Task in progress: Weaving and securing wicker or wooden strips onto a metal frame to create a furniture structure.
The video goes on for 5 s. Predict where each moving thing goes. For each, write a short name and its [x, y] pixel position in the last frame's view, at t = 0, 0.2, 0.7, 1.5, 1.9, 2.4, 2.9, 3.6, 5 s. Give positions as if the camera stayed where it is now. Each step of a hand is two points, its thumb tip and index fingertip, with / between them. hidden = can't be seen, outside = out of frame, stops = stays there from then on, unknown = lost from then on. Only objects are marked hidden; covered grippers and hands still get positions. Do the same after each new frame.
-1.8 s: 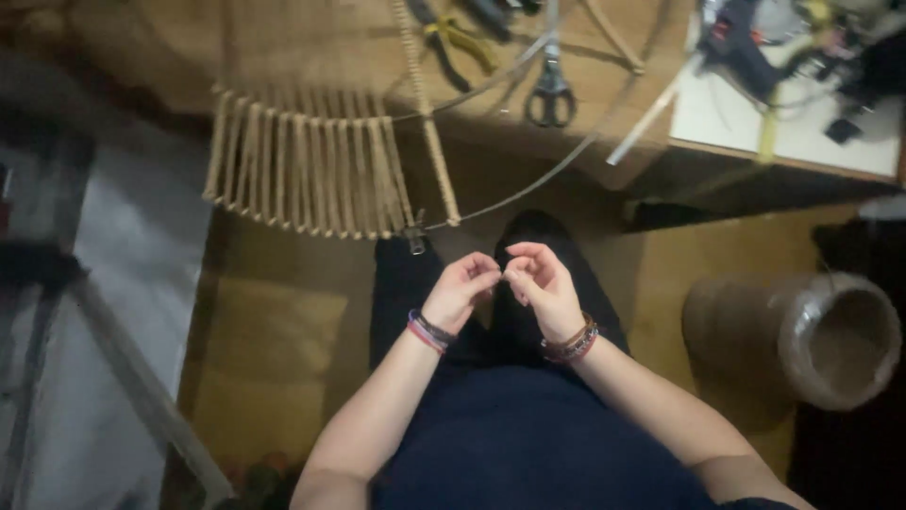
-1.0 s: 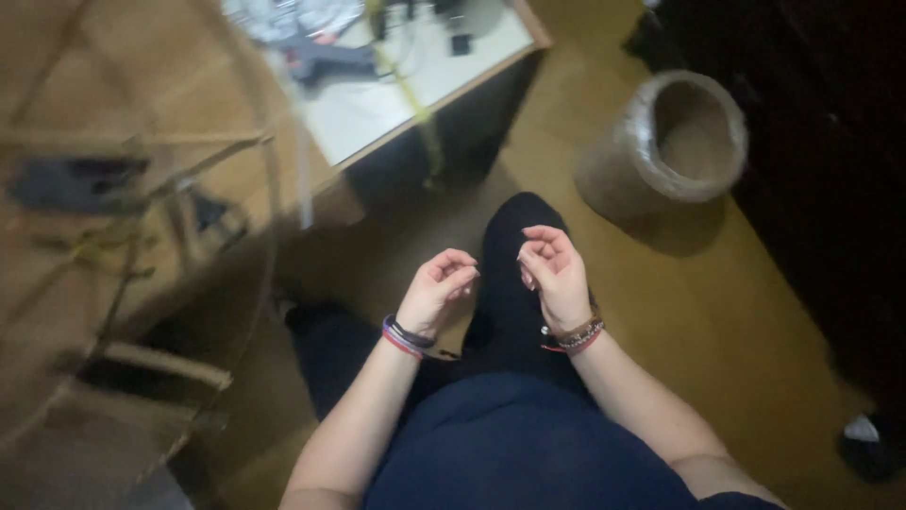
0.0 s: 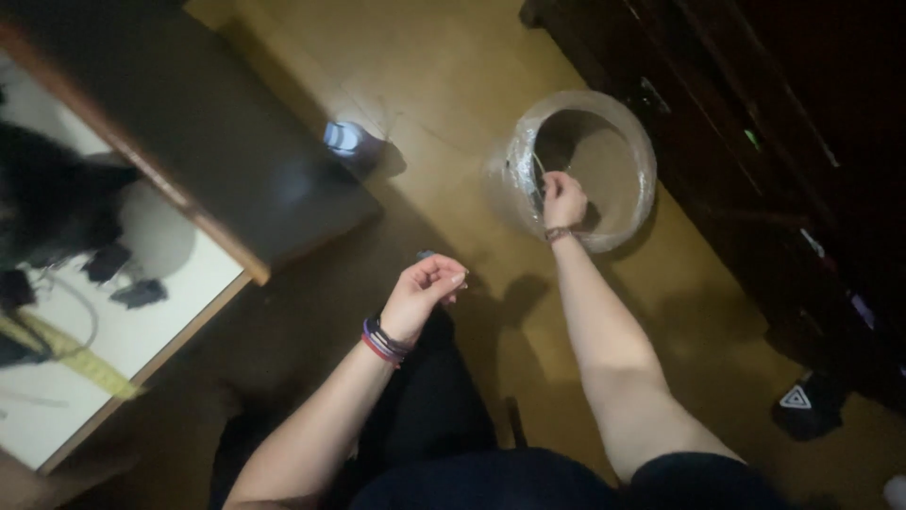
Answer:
tan wicker cord: [539, 164] [573, 184] [397, 308] [269, 351] [236, 395] [264, 361] [248, 361] [235, 340] [260, 333]
left hand: [461, 275]/[462, 269] [457, 278]/[459, 253] [348, 331]/[355, 345] [258, 390]/[267, 395] [234, 414]/[205, 397] [265, 373]/[243, 358] [240, 382]/[224, 362] [226, 379]/[233, 377] [268, 352]/[265, 348]
right hand: [546, 180]/[542, 178] [537, 207]/[535, 206] [444, 277]/[448, 278] [273, 334]/[281, 327] [246, 380]/[250, 370] [259, 368]/[268, 355] [263, 359]/[271, 348] [255, 316]/[265, 305] [263, 336]/[271, 328]

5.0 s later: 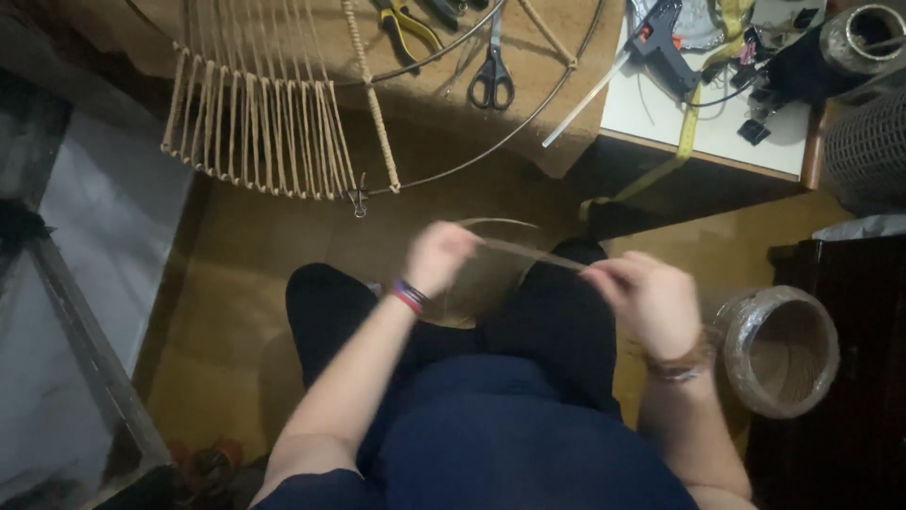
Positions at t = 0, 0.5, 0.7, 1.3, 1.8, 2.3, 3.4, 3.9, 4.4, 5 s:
tan wicker cord: [531, 254] [539, 257] [546, 220] [541, 229] [556, 228] [529, 223] [527, 219] [521, 231] [501, 187] [502, 189]
black-handled scissors: [493, 65] [493, 65] [493, 65] [493, 65] [493, 65] [493, 65] [493, 65] [493, 65] [494, 35] [526, 60]
left hand: [466, 253]/[468, 249] [492, 245]/[491, 247] [401, 214]/[397, 220] [462, 220]/[448, 193] [445, 221]/[432, 196] [424, 221]/[424, 208] [491, 234]/[492, 200] [492, 227]/[495, 213] [474, 210]/[489, 217] [467, 200]/[493, 207]
right hand: [593, 272]/[596, 274] [587, 274]/[592, 275] [631, 270]/[635, 274] [584, 263]/[592, 266] [595, 254]/[602, 259] [581, 251]/[591, 255] [564, 259]/[571, 259] [547, 236]/[556, 235] [505, 69]/[520, 38] [547, 107]/[539, 73]

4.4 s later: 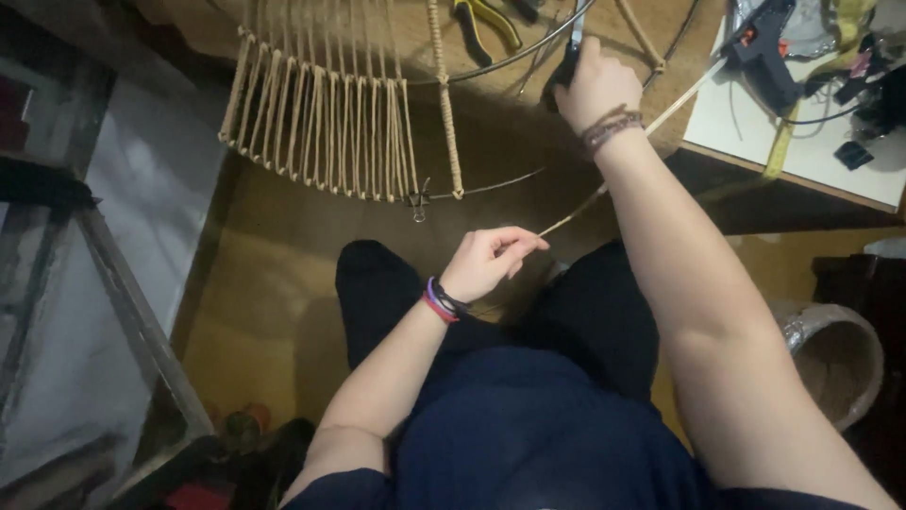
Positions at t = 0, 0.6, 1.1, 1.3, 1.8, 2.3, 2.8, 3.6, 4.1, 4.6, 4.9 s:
tan wicker cord: [559, 224] [560, 226] [616, 268] [617, 298] [661, 319] [664, 315] [544, 235] [473, 137] [472, 139] [478, 144] [466, 140]
black-handled scissors: [572, 54] [625, 111] [652, 335] [642, 318] [669, 336] [693, 336] [618, 172] [582, 34] stops
yellow and black pliers: [477, 17] [477, 17] [477, 17] [477, 17] [477, 17] [477, 17] [477, 17] [501, 45] [567, 80] [562, 133] [546, 126]
left hand: [527, 246]/[541, 254] [520, 234]/[547, 243] [585, 278]/[594, 276] [597, 267]/[617, 291] [645, 318]/[648, 340] [647, 311]/[650, 334] [534, 250]/[553, 251] [475, 148]/[488, 145] [466, 150]/[488, 155] [471, 156]/[489, 161] [461, 153]/[480, 160]
right hand: [567, 82]/[590, 51] [624, 144]/[618, 104] [645, 403]/[620, 350] [619, 368]/[622, 340] [621, 383]/[632, 336] [648, 356]/[655, 346] [618, 225]/[635, 191] [521, 98]/[535, 81] [578, 122]/[595, 98] [584, 204]/[566, 178] [578, 183]/[561, 145]

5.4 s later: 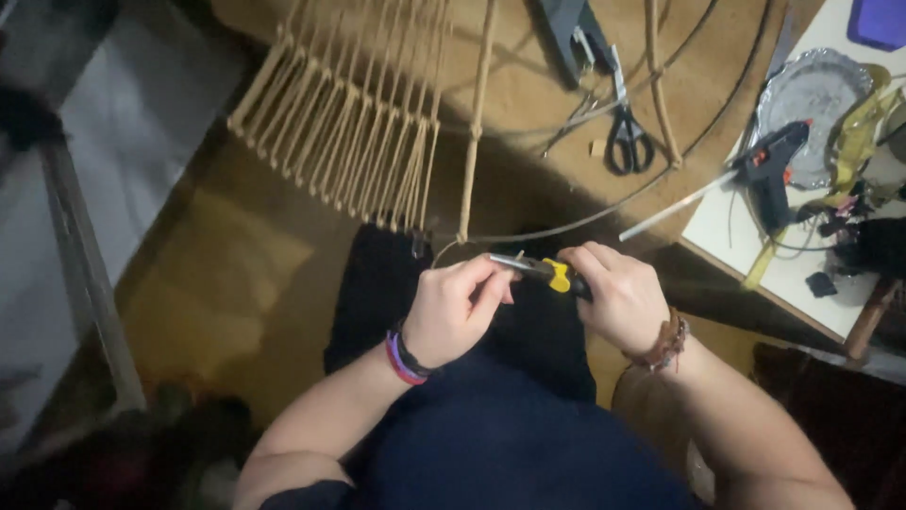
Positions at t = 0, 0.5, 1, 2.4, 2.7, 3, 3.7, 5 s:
tan wicker cord: [512, 262] [490, 274] [460, 282] [467, 202] [467, 198] [467, 199] [467, 200] [461, 193]
yellow and black pliers: [555, 275] [528, 276] [508, 272] [520, 213] [517, 211] [516, 208] [520, 208] [530, 207]
left hand: [508, 268]/[511, 284] [487, 288]/[489, 314] [466, 290]/[476, 298] [472, 208]/[468, 205] [474, 205]/[468, 201] [474, 205]/[469, 201] [473, 205]/[470, 201] [473, 209]/[462, 194]
right hand: [585, 280]/[564, 255] [565, 285]/[543, 255] [550, 273]/[525, 256] [561, 212]/[543, 191] [557, 210]/[546, 197] [551, 196]/[542, 185] [557, 196]/[551, 186] [566, 226]/[553, 179]

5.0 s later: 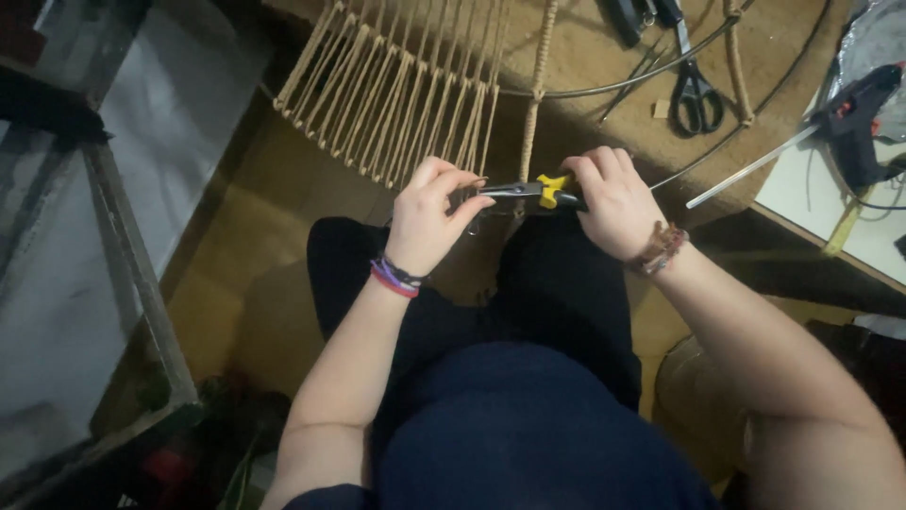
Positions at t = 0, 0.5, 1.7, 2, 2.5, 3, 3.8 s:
tan wicker cord: [477, 183] [497, 198] [477, 171] [501, 90] [514, 153] [524, 101] [498, 66]
yellow and black pliers: [546, 191] [627, 118] [594, 53] [612, 44] [609, 63] stops
left hand: [490, 199]/[478, 184] [477, 223]/[507, 204] [479, 173]/[485, 155] [514, 85]/[498, 87] [520, 59]/[522, 51] [522, 72]/[540, 27] [538, 214]/[522, 196]
right hand: [585, 210]/[572, 163] [609, 182]/[634, 163] [580, 89]/[619, 28] [588, 101]/[626, 46] [529, 127]/[534, 103] [524, 121]/[532, 120] [606, 230]/[600, 230]

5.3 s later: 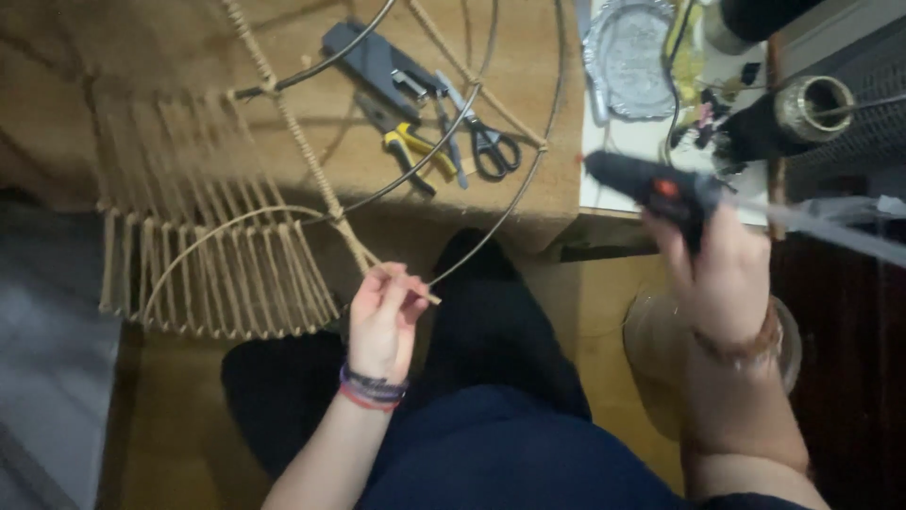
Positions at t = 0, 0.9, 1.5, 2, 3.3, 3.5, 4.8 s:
tan wicker cord: [283, 210] [248, 209] [251, 212] [249, 213] [251, 210] [255, 212] [259, 211]
black hot glue gun: [658, 188] [525, 286] [514, 284] [513, 286] [520, 284] [520, 289] [522, 293]
right hand: [660, 219]/[685, 185] [542, 310]/[549, 275] [531, 300]/[536, 276] [531, 299]/[533, 279] [530, 296]/[549, 269] [529, 301]/[547, 274] [530, 312]/[549, 281]

